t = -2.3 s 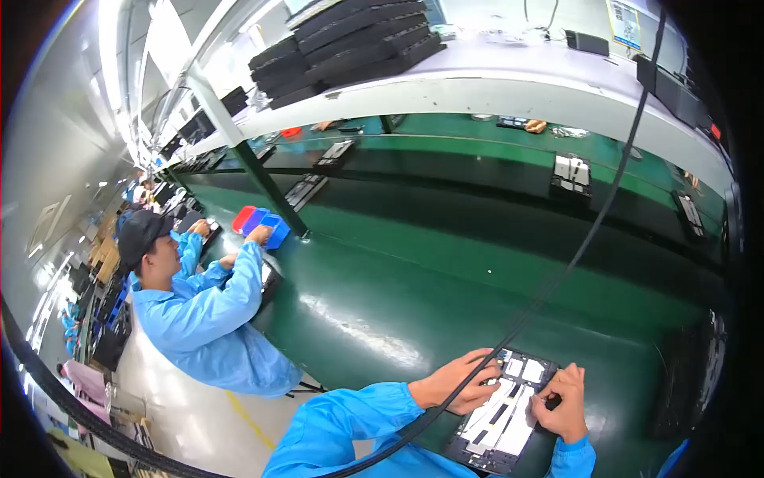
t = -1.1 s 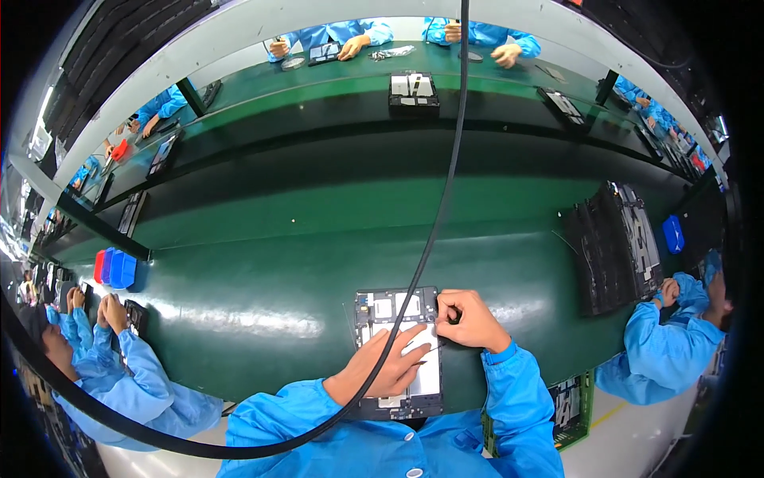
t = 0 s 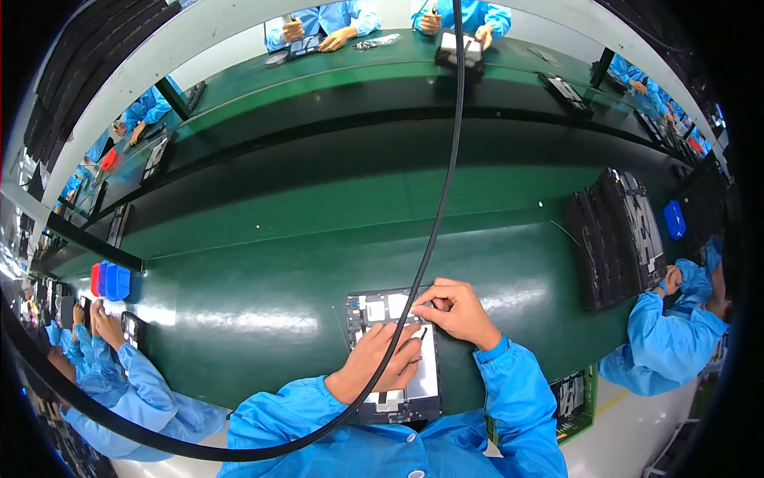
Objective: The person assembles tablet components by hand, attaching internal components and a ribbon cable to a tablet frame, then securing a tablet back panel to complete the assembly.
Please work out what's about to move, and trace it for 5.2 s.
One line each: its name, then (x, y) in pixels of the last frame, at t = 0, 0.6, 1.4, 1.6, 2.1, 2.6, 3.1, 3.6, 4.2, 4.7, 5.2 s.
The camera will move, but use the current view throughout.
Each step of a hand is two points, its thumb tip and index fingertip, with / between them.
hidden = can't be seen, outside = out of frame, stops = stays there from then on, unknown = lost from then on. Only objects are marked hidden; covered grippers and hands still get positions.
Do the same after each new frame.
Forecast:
open black tablet frame with silver interior: (394, 355) (394, 356) (396, 355) (393, 351) (402, 349) (406, 335) (388, 355) (397, 362) stops
left hand: (410, 355)/(414, 347) (408, 350)/(412, 341) (410, 353)/(412, 344) (410, 355)/(414, 333) (359, 321)/(349, 303) (366, 312)/(359, 292) (367, 350)/(364, 343) (346, 398)/(357, 391) (345, 400)/(356, 391) (346, 382)/(352, 375) (343, 374)/(358, 368)
right hand: (415, 311)/(416, 305) (414, 311)/(413, 301) (425, 323)/(415, 287) (424, 323)/(413, 288) (441, 322)/(431, 288) (439, 316)/(429, 281) (368, 367)/(364, 352) (368, 352)/(375, 349) (365, 348)/(365, 346) (362, 352)/(356, 342) (365, 351)/(356, 341)

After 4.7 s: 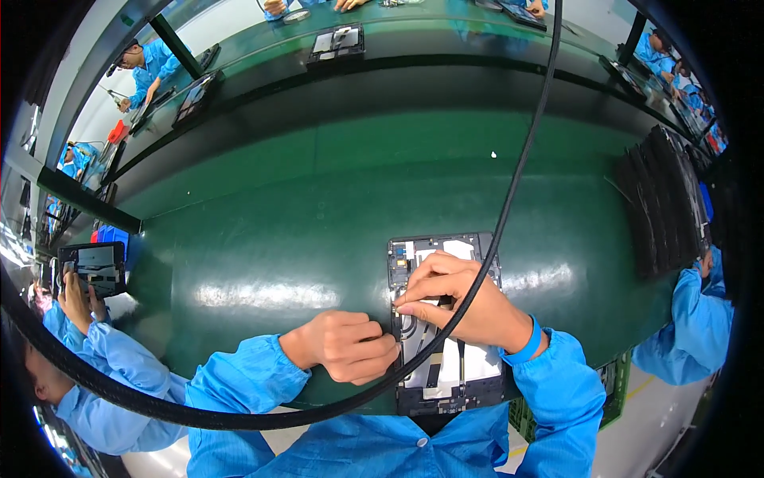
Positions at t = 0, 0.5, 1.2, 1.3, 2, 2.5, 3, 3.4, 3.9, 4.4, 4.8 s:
open black tablet frame with silver interior: (448, 323) (443, 320) (448, 328) (447, 325) (443, 324) (430, 326) (467, 335) (479, 347) (459, 370) (399, 296) (306, 104)
open black tablet frame with silver interior: (689, 191) (689, 191) (689, 191) (689, 191) (689, 191) (689, 191) (689, 191) (689, 191) (689, 191) (680, 179) (689, 154)
left hand: (382, 354)/(390, 345) (378, 345)/(399, 335) (382, 331)/(390, 320) (384, 330)/(392, 318) (380, 298)/(393, 292) (376, 299)/(395, 290) (364, 291)/(388, 284) (367, 284)/(386, 281) (373, 302)/(394, 293) (432, 347)/(466, 336) (361, 177)/(373, 154)
right hand: (406, 313)/(399, 301) (409, 313)/(399, 299) (398, 293)/(399, 284) (398, 293)/(399, 283) (402, 277)/(402, 269) (407, 276)/(414, 276) (394, 270)/(399, 266) (396, 262)/(390, 239) (660, 170)/(676, 144) (680, 223)/(702, 201) unknown

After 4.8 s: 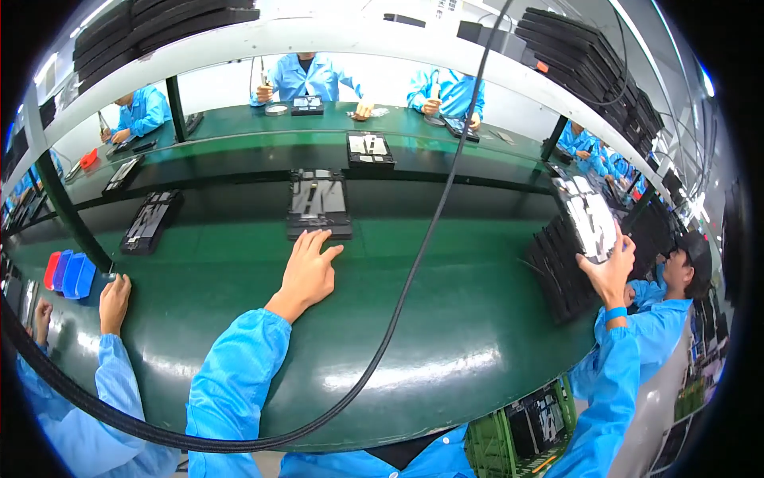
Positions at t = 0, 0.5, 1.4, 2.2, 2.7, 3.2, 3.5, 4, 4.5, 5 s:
open black tablet frame with silver interior: (319, 203) (298, 200) stops
open black tablet frame with silver interior: (586, 217) (414, 357) (401, 381) (402, 381) (403, 379) (403, 379) (406, 377) (410, 371) (410, 373) (407, 378)
left hand: (326, 266)/(338, 248) (373, 338)/(378, 294) (356, 363)/(380, 311) (354, 364)/(383, 311) (354, 364)/(385, 315) (353, 362)/(389, 316) (355, 359)/(394, 316) (360, 347)/(381, 317) (366, 371)/(371, 351) (368, 383)/(386, 365)
right hand: (583, 260)/(617, 220) (424, 429)/(443, 369) (385, 339)/(392, 332) (388, 342)/(397, 338) (385, 337)/(393, 335) (388, 341)/(397, 336) (398, 346)/(408, 339) (411, 349)/(419, 344) (411, 351)/(419, 346) (431, 342)/(440, 339)

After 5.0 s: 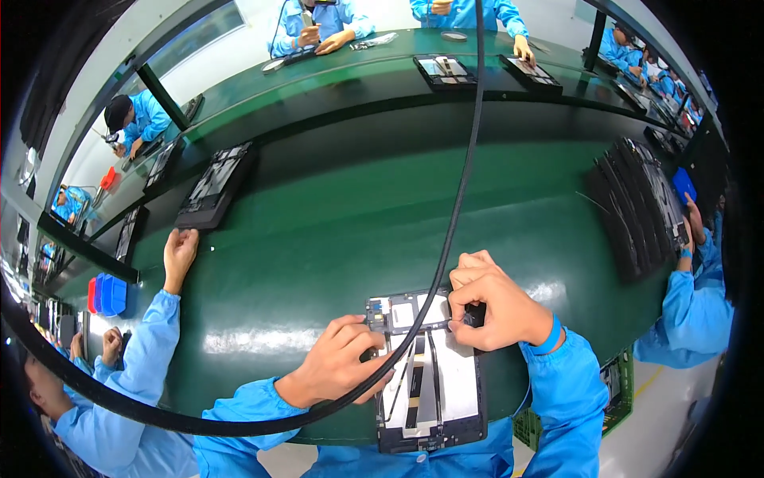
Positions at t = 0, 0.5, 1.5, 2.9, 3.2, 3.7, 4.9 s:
left hand: (382, 373)/(402, 353) (426, 397)/(438, 381) (444, 379)/(447, 360) (442, 379)/(441, 358) (445, 379)/(444, 353) (371, 375)/(380, 369) (377, 423)/(367, 406)
right hand: (458, 328)/(470, 325) (472, 328)/(483, 320) (468, 328)/(473, 325) (459, 331)/(424, 283) (460, 329)/(425, 289) (451, 317)/(436, 292) (406, 341)/(388, 336)

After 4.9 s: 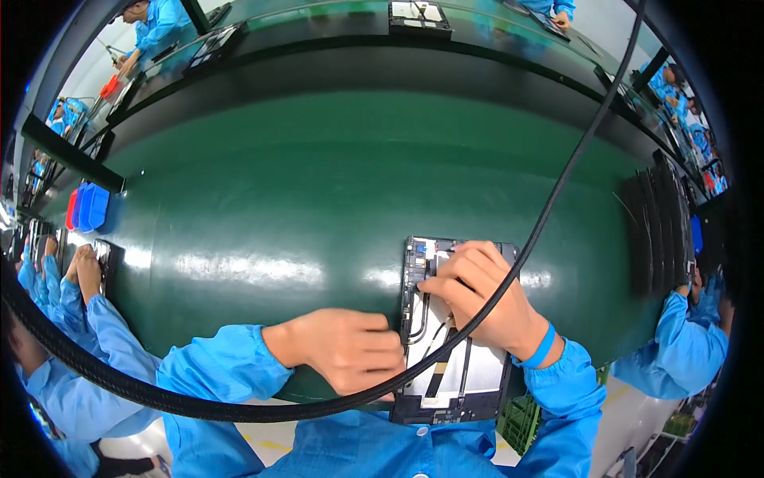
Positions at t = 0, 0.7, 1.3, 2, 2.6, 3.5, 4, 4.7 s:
open black tablet frame with silver interior: (455, 331) (462, 336) (464, 336) (464, 336) (465, 336) (466, 340) (447, 254) (329, 82)
open black tablet frame with silver interior: (680, 225) (680, 225) (680, 225) (680, 225) (680, 225) (680, 225) (680, 225) (676, 202)
left hand: (396, 386)/(388, 365) (382, 357)/(396, 339) (381, 356)/(397, 338) (380, 341)/(398, 321) (394, 307)/(399, 292) (393, 314)/(404, 295) (398, 346)/(437, 343) (352, 178)/(363, 167)
right hand: (444, 295)/(430, 286) (440, 288)/(438, 283) (451, 293)/(431, 279) (424, 271)/(420, 262) (432, 277)/(415, 255) (469, 239)/(470, 209) (668, 227)/(693, 204) (653, 244)/(699, 224)

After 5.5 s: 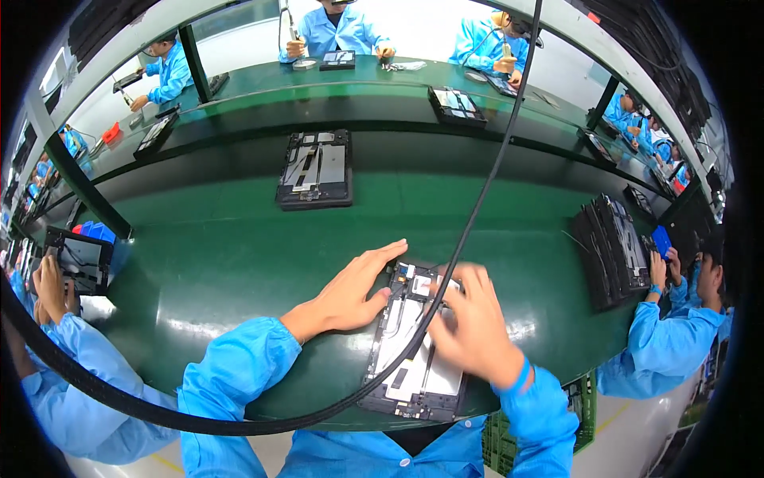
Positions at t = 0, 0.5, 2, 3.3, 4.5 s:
open black tablet frame with silver interior: (418, 341) (432, 362) (456, 350) (465, 341) (476, 340)
left hand: (382, 294)/(401, 250) (386, 332)/(415, 288) (407, 333)/(446, 279) (414, 337)/(426, 324) (428, 343)/(434, 323)
right hand: (430, 313)/(431, 287) (422, 309)/(427, 295) (447, 303)/(450, 298) (467, 318)/(471, 315) (491, 317)/(492, 311)

